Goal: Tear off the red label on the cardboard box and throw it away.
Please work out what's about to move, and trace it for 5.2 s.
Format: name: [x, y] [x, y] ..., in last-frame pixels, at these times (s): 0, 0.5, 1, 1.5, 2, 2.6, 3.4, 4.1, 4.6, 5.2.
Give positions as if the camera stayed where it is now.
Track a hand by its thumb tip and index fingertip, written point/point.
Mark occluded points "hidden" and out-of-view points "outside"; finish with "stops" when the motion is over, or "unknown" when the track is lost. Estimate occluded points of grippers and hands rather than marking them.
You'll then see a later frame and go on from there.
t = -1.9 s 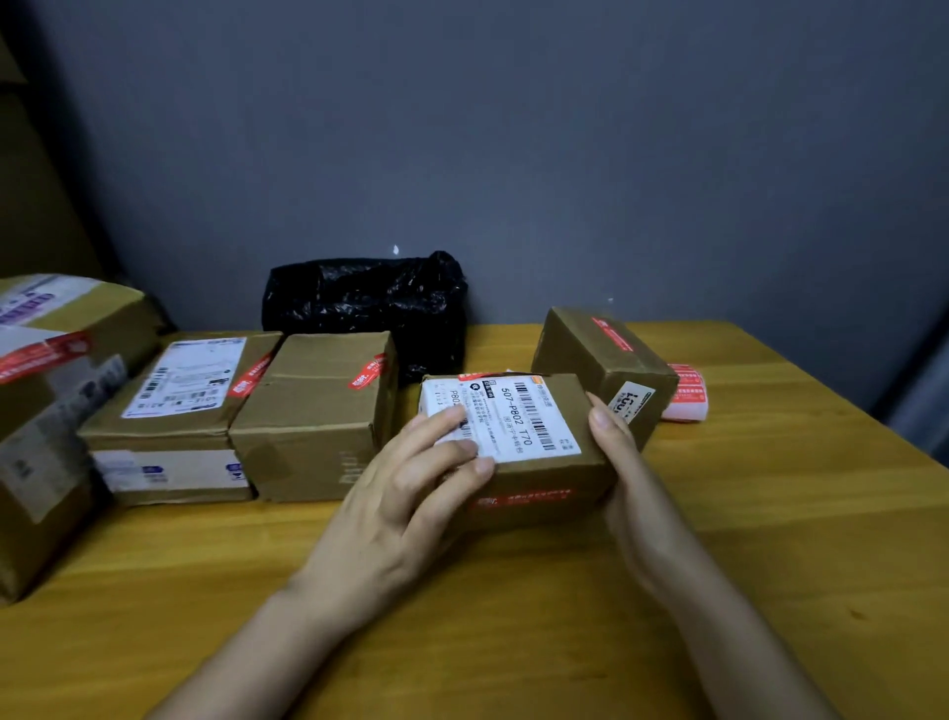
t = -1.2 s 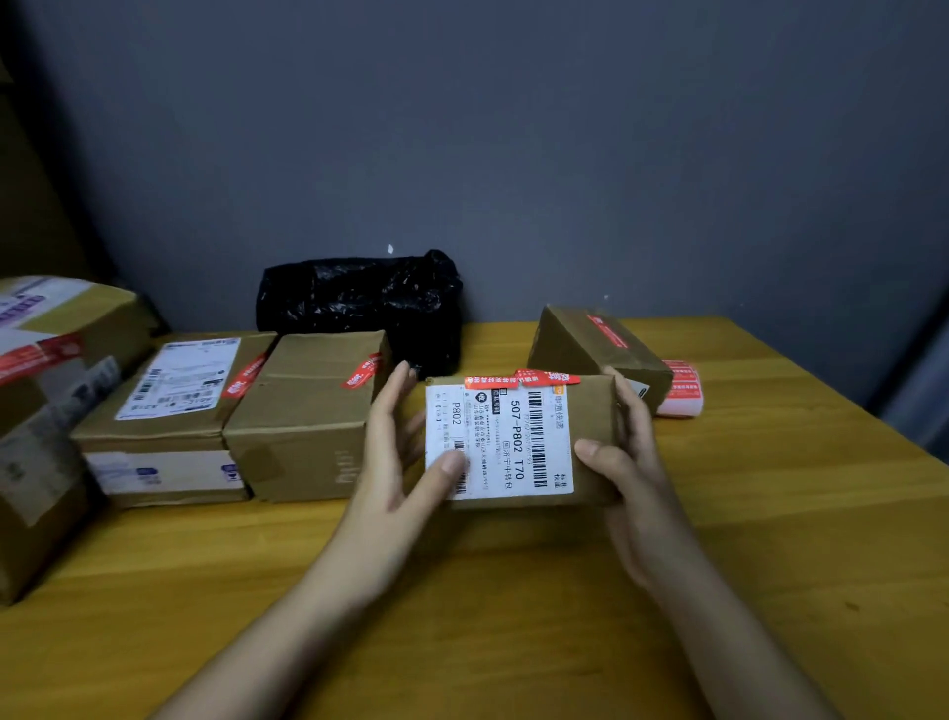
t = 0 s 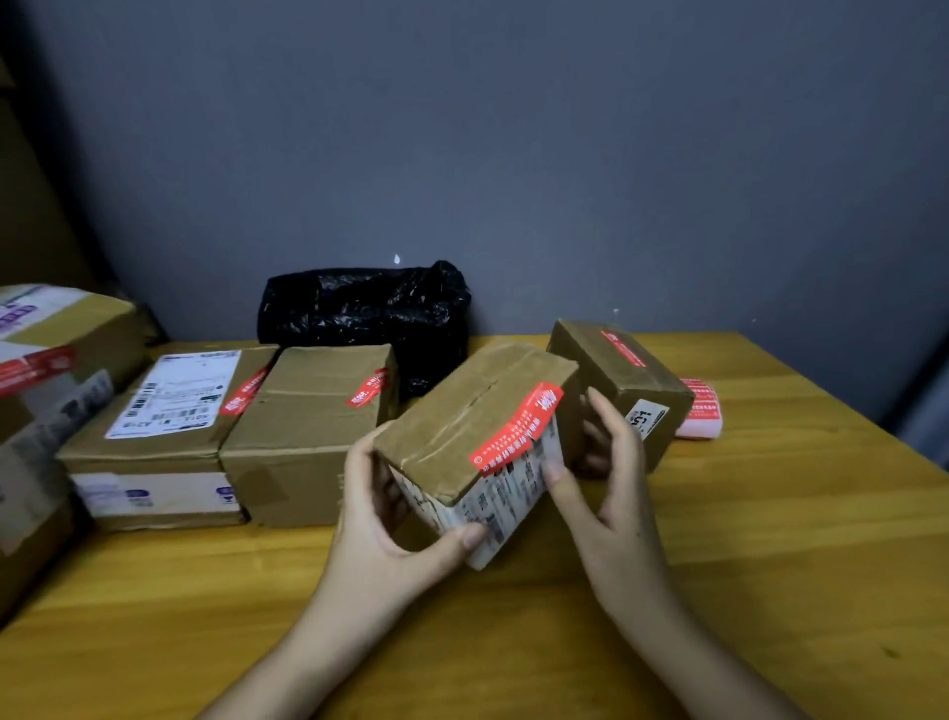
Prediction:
small cardboard box with barcode shipping label: [477, 445] [498, 476] [490, 494] stops
creased red label: [517, 426] [517, 447] [510, 455] [512, 466] [516, 469] [510, 472] [507, 473] [535, 477] stops
left hand: [490, 535]/[418, 420] [459, 511]/[412, 408] [448, 497]/[420, 409] [445, 493]/[414, 409] [443, 489]/[410, 407] [446, 491]/[411, 409] [443, 486]/[409, 403] [460, 497]/[418, 406] [460, 499]/[419, 405] [453, 492]/[414, 405]
right hand: [549, 462]/[584, 386] [585, 450]/[588, 405] [578, 452]/[569, 444] [580, 455]/[575, 445] [573, 470]/[556, 449] [571, 465]/[560, 454] [569, 478]/[560, 449] [592, 454]/[583, 444] [593, 457]/[587, 444] [564, 491]/[568, 430]

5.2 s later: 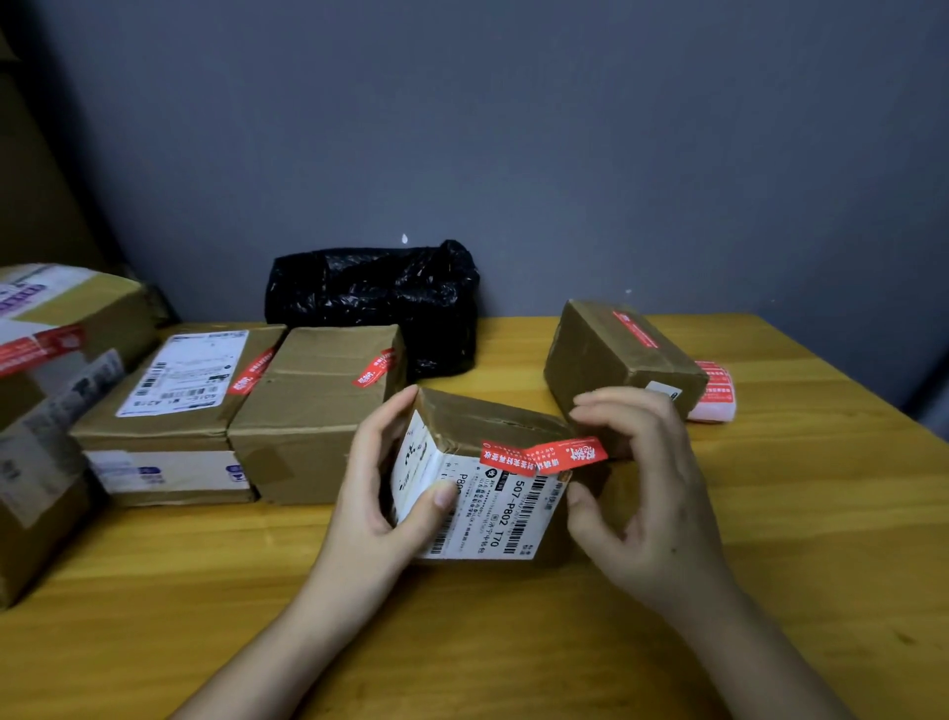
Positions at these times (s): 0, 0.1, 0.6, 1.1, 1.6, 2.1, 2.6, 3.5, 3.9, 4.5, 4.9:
small cardboard box with barcode shipping label: [492, 480] [493, 480] [496, 485] [499, 493] [507, 500] [506, 499] [508, 511] stops
creased red label: [543, 457] [542, 461] [524, 470] [524, 479] [565, 456] [597, 426] [604, 426] [567, 420] [518, 386] [479, 309] [458, 291]
left hand: [457, 473]/[420, 386] [461, 475]/[422, 385] [467, 483]/[431, 389] [472, 489]/[440, 392] [474, 497]/[444, 398] [460, 495]/[424, 385] [454, 566]/[411, 412] [501, 453]/[498, 387] [514, 390]/[513, 381] [459, 299]/[460, 294] [467, 287]/[469, 286]
right hand: [571, 473]/[577, 411] [540, 478]/[561, 422] [542, 464]/[544, 455] [553, 464]/[550, 460] [590, 443]/[592, 435] [616, 423]/[608, 415] [616, 424]/[605, 410] [572, 420]/[574, 406] [518, 388]/[533, 382] [517, 284]/[467, 289] [489, 288]/[471, 271]

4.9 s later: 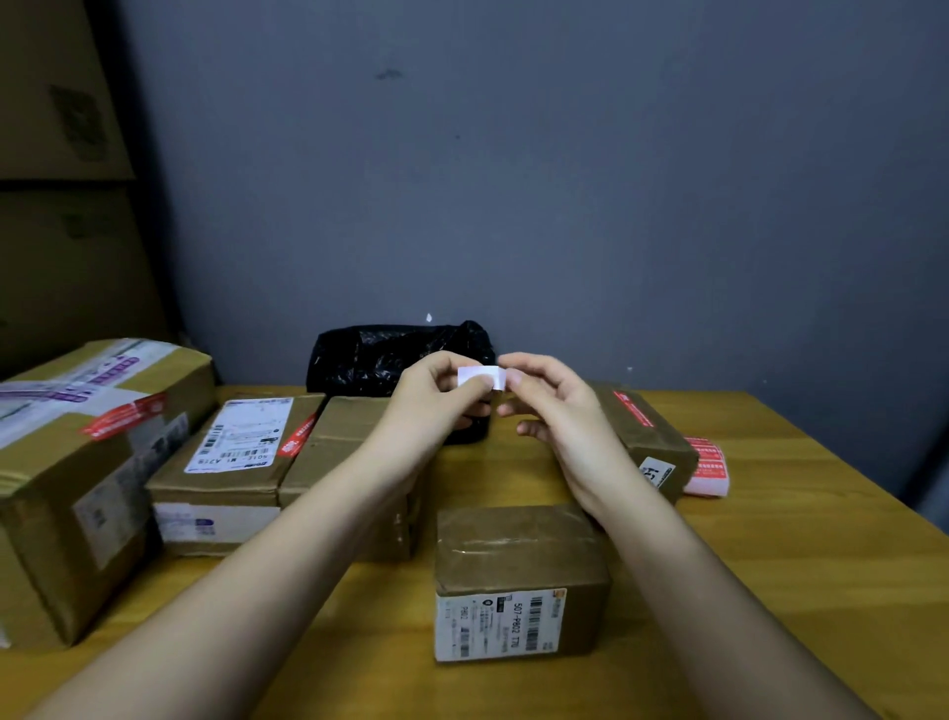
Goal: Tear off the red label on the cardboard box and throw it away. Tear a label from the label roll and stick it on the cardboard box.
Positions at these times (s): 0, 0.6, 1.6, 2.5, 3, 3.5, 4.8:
left hand: [490, 374]/[492, 373] [508, 393]/[506, 380] [421, 283]/[425, 281] [386, 340]/[381, 347] [388, 356]/[395, 354] [387, 333]/[389, 335] [729, 436]/[720, 418]
right hand: [509, 376]/[494, 361] [503, 376]/[498, 378] [415, 279]/[420, 279] [423, 334]/[419, 345] [447, 338]/[441, 347] [446, 328]/[442, 341] [701, 449]/[735, 444]

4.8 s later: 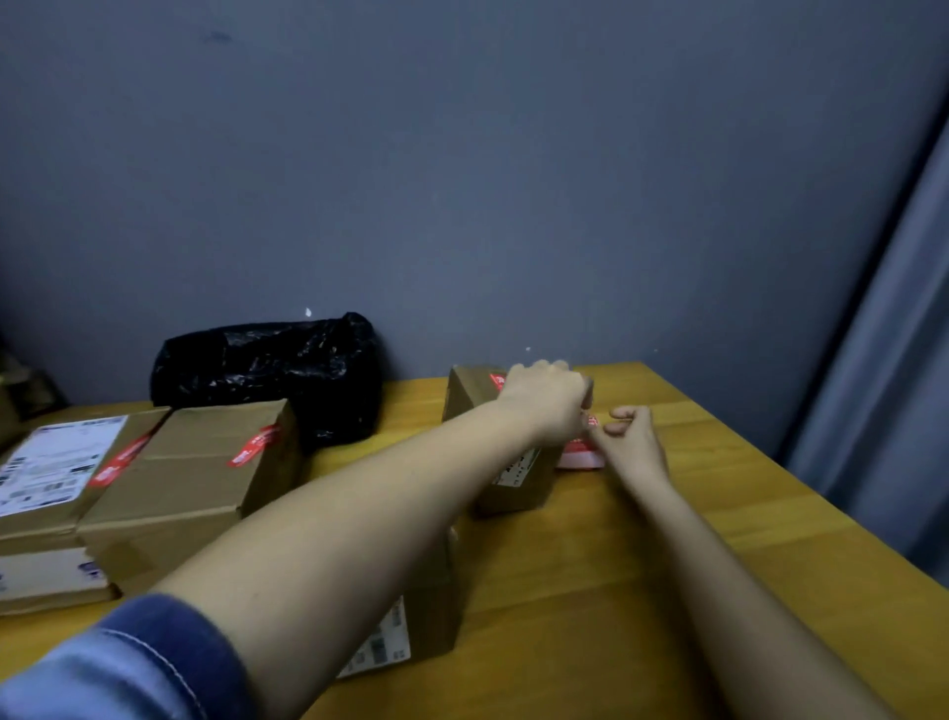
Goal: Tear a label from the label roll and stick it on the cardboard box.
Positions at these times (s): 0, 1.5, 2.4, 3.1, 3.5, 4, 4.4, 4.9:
roll of red labels: [581, 447] [596, 460] [600, 471] [601, 480] [603, 487] [605, 492] [606, 497] [621, 499]
smooth red label: hidden [612, 417] [604, 424] [603, 416] [601, 414] [598, 415] [595, 410] [598, 396]
left hand: [591, 410]/[587, 392] [609, 430]/[600, 399] [607, 401]/[603, 404] [603, 395]/[603, 390] [597, 389]/[602, 392] [599, 393]/[604, 396] [600, 385]/[606, 389] [581, 369]/[588, 374]
right hand: [580, 423]/[611, 415] [625, 414]/[625, 392] [638, 409]/[641, 402] [628, 407]/[636, 392] [627, 409]/[635, 389] [635, 409]/[634, 397] [623, 413]/[624, 410] [627, 408]/[625, 407]

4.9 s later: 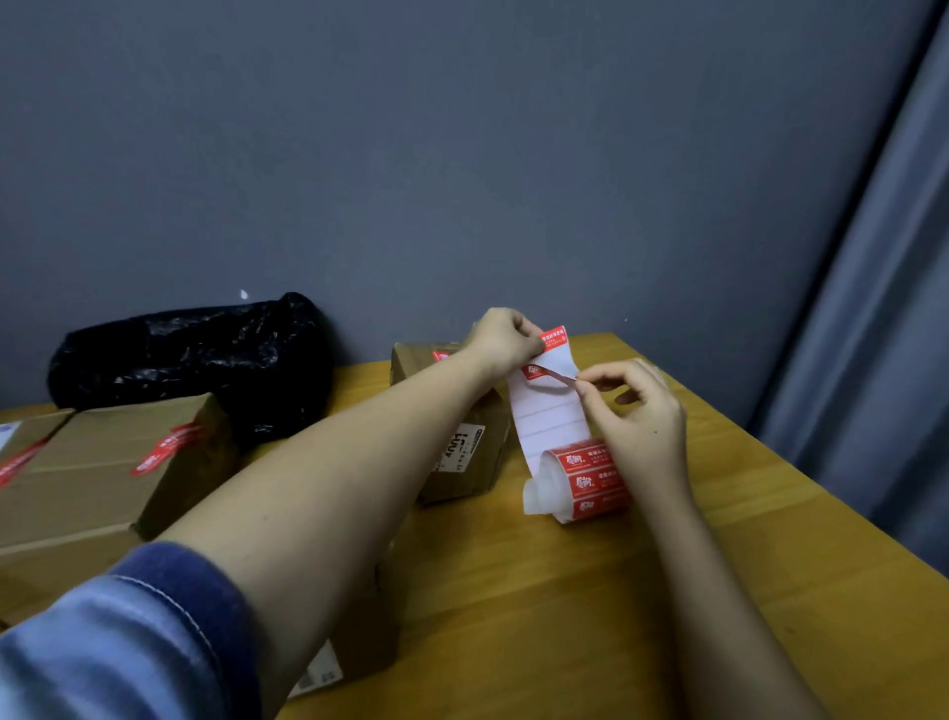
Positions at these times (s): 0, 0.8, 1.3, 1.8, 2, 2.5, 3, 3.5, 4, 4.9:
small cardboard box with barcode shipping label: [359, 624] [359, 624] [359, 624] [359, 624] [359, 624] [359, 624] [359, 624] [359, 624] [267, 618] [272, 605]
roll of red labels: [581, 481] [565, 429] [540, 450] stops
smooth red label: [552, 373] [604, 363] [476, 347] [232, 436] [203, 486] [176, 585] [182, 599] [189, 597] [196, 590] [196, 581]
left hand: [537, 343]/[544, 348] [555, 350]/[551, 358] [456, 326]/[453, 332] [248, 409]/[242, 422] [227, 455]/[218, 429] [210, 536]/[182, 490] [220, 530]/[204, 488] [222, 526]/[215, 482] [196, 539]/[207, 508] [283, 665]/[288, 545]
right hand: [583, 384]/[581, 383] [638, 369]/[649, 362] [529, 341]/[539, 327] [351, 406]/[360, 380] [325, 444]/[336, 418] [306, 502]/[298, 472] [292, 516]/[286, 471] [286, 528]/[281, 486] [306, 516]/[316, 499] [304, 617]/[310, 515]

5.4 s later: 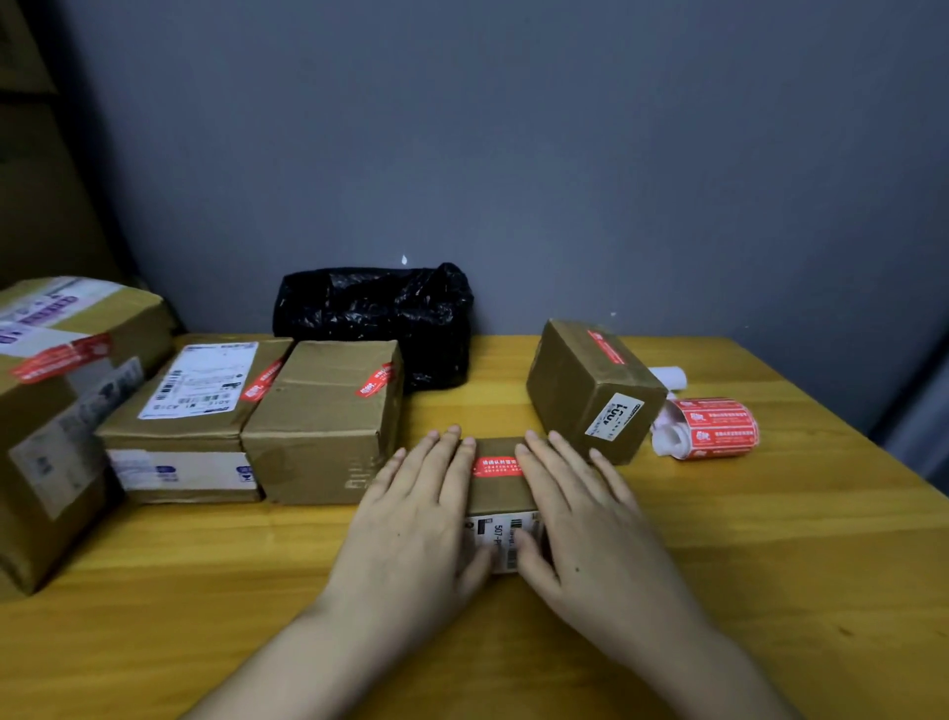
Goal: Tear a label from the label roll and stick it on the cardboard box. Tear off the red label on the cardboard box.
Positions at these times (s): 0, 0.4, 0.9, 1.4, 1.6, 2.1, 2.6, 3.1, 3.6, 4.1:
small cardboard box with barcode shipping label: [501, 505] [501, 505] [506, 508] [519, 466] [505, 418] [479, 392] [498, 391] [499, 392] [496, 392] [501, 402]
smooth red label: [497, 466] [497, 466] [499, 471] [526, 425] [520, 373] [485, 360] [501, 362] [504, 368] stops
left hand: [487, 548]/[457, 467] [483, 554]/[439, 472] [501, 542]/[499, 403] [484, 464]/[531, 356] [452, 398]/[470, 317] [483, 469]/[465, 375] [499, 448]/[473, 367] [507, 446]/[476, 379] [506, 444]/[483, 370] [347, 397]/[330, 358]
right hand: [515, 528]/[519, 455] [520, 525]/[535, 454] [535, 540]/[528, 408] [552, 513]/[556, 408] [518, 451]/[551, 376] [461, 401]/[520, 364] [501, 410]/[526, 358] [507, 429]/[523, 357] [514, 432]/[511, 352] [382, 410]/[397, 359]

